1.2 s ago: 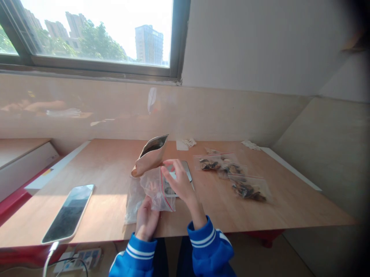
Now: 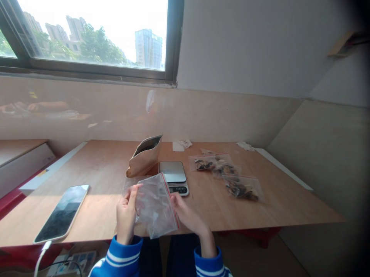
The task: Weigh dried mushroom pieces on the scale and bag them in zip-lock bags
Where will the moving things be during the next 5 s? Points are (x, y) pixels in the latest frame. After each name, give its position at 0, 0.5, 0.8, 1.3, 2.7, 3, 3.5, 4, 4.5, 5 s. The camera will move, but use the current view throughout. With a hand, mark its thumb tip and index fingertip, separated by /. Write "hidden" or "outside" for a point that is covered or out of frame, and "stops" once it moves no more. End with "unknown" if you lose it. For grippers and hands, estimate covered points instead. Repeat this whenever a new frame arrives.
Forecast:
clear zip-lock bag with red seal: (155, 205) (161, 188) (160, 190) (141, 202) (133, 199) stops
clear zip-lock bag with red seal: (203, 163) (203, 163) (203, 163) (203, 163) (201, 186) (176, 193) (160, 193) (161, 193) (163, 196) (174, 196)
left hand: (138, 187)/(142, 187) (160, 200)/(159, 195) (155, 204)/(155, 196) (135, 207)/(129, 191) (148, 191)/(150, 182) (164, 195)/(163, 199) (161, 194)/(161, 200) (161, 194)/(162, 198) (152, 192)/(153, 203) (145, 190)/(151, 199)
right hand: (171, 197)/(167, 200) (169, 192)/(168, 198) (171, 193)/(168, 200) (201, 188)/(196, 188) (216, 188)/(211, 184) (189, 185)/(185, 182) (163, 194)/(164, 204) (164, 196)/(161, 205) (174, 194)/(176, 204) (194, 190)/(189, 195)

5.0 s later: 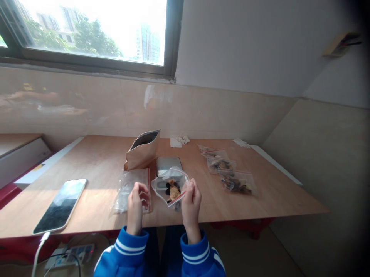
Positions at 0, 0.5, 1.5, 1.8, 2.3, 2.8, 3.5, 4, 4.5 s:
clear zip-lock bag with red seal: (171, 189) (169, 186) (168, 190) (166, 189) (163, 187) (150, 182) stops
dark and tan dried mushroom pieces: hidden hidden hidden hidden (171, 188) (175, 182) (165, 149) (143, 135) (137, 135)
left hand: (142, 184)/(148, 193) (158, 188)/(167, 182) (164, 192)/(165, 184) (159, 189)/(162, 184) (156, 188)/(157, 183) (142, 189)/(144, 180) (138, 190)/(142, 179) stops
right hand: (190, 183)/(185, 188) (186, 182)/(179, 188) (165, 190)/(167, 177) (163, 195)/(166, 182) (163, 189)/(164, 183) (178, 179)/(176, 175) (169, 146)/(168, 143) (144, 139)/(143, 136) (142, 141)/(135, 136)

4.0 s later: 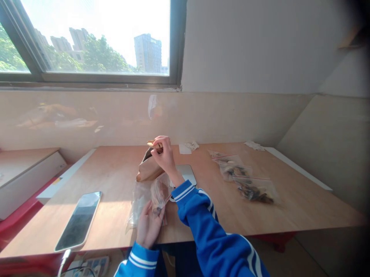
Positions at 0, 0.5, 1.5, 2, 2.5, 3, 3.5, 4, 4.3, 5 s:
clear zip-lock bag with red seal: (160, 192) (161, 192) (160, 193) (160, 194) (161, 194) (162, 196) (165, 197) (166, 197) (165, 199) (162, 194)
brown dried mushroom pieces: hidden hidden hidden hidden hidden hidden hidden (162, 204) (164, 201) (167, 194)
left hand: (153, 203)/(156, 190) (153, 203)/(156, 191) (152, 203)/(157, 191) (152, 203)/(156, 191) (152, 203)/(157, 193) (153, 203)/(158, 195) (156, 212)/(152, 189) (156, 210)/(151, 189) (155, 208)/(152, 189) (150, 204)/(151, 188)
right hand: (156, 150)/(155, 147) (154, 152)/(147, 148) (150, 141)/(145, 139) (157, 147)/(150, 141) (177, 177)/(173, 177) (161, 208)/(157, 205) (161, 206)/(154, 195) (160, 210)/(156, 196) (156, 211)/(155, 195) (161, 200)/(164, 188)

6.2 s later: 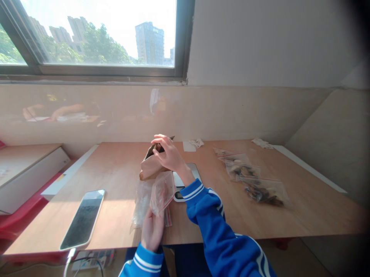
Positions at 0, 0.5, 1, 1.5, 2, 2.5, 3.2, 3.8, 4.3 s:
clear zip-lock bag with red seal: (162, 193) (164, 194) (178, 197) (173, 195) (166, 198) (154, 203) (146, 204) stops
clear zip-lock bag with red seal: (265, 193) (265, 193) (265, 193) (265, 193) (265, 193) (265, 193) (216, 182) (177, 198) (172, 199)
left hand: (150, 203)/(154, 189) (153, 202)/(158, 189) (163, 205)/(163, 191) (167, 198)/(165, 190) (156, 202)/(154, 193) (142, 204)/(140, 198) (161, 200)/(151, 183) (174, 198)/(171, 204) (169, 200)/(170, 200)
right hand: (155, 149)/(151, 143) (177, 156)/(176, 151) (199, 177)/(195, 181) (191, 197)/(183, 189) (182, 217)/(178, 210) (238, 196)/(243, 187) (228, 186)/(231, 178) (194, 187)/(197, 188) (171, 203)/(176, 213)

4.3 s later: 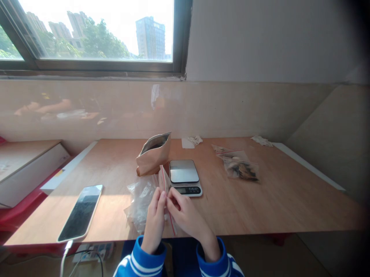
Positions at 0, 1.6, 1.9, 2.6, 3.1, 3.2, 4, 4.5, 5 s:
clear zip-lock bag with red seal: (166, 194) (173, 189) (175, 190) (177, 198) (172, 193) (171, 193) (159, 188) stops
dark dried mushroom piece: hidden hidden hidden hidden (180, 191) (181, 189) (175, 144) (160, 141) hidden
right hand: (165, 198)/(170, 208) (187, 186)/(191, 191) (188, 191)/(182, 182) (170, 213)/(169, 185) (169, 195)/(169, 186) (171, 192)/(173, 184) (169, 148)/(174, 141) (161, 144)/(152, 135) (165, 151)/(150, 138)

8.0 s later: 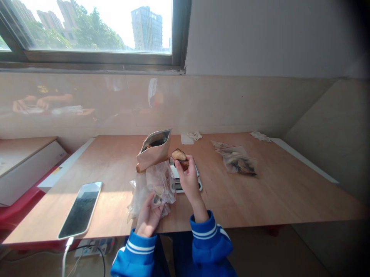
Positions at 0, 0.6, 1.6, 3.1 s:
clear zip-lock bag with red seal: (161, 185) (161, 185) (161, 186) (169, 190)
tan dried mushroom pieces: (180, 159) (157, 133) hidden hidden
left hand: (156, 193)/(158, 184) (157, 194)/(159, 185) (156, 194)/(158, 185) (159, 199)/(157, 184)
right hand: (177, 161)/(179, 158) (151, 134)/(153, 134) (159, 137)/(159, 128) (164, 199)/(163, 193)

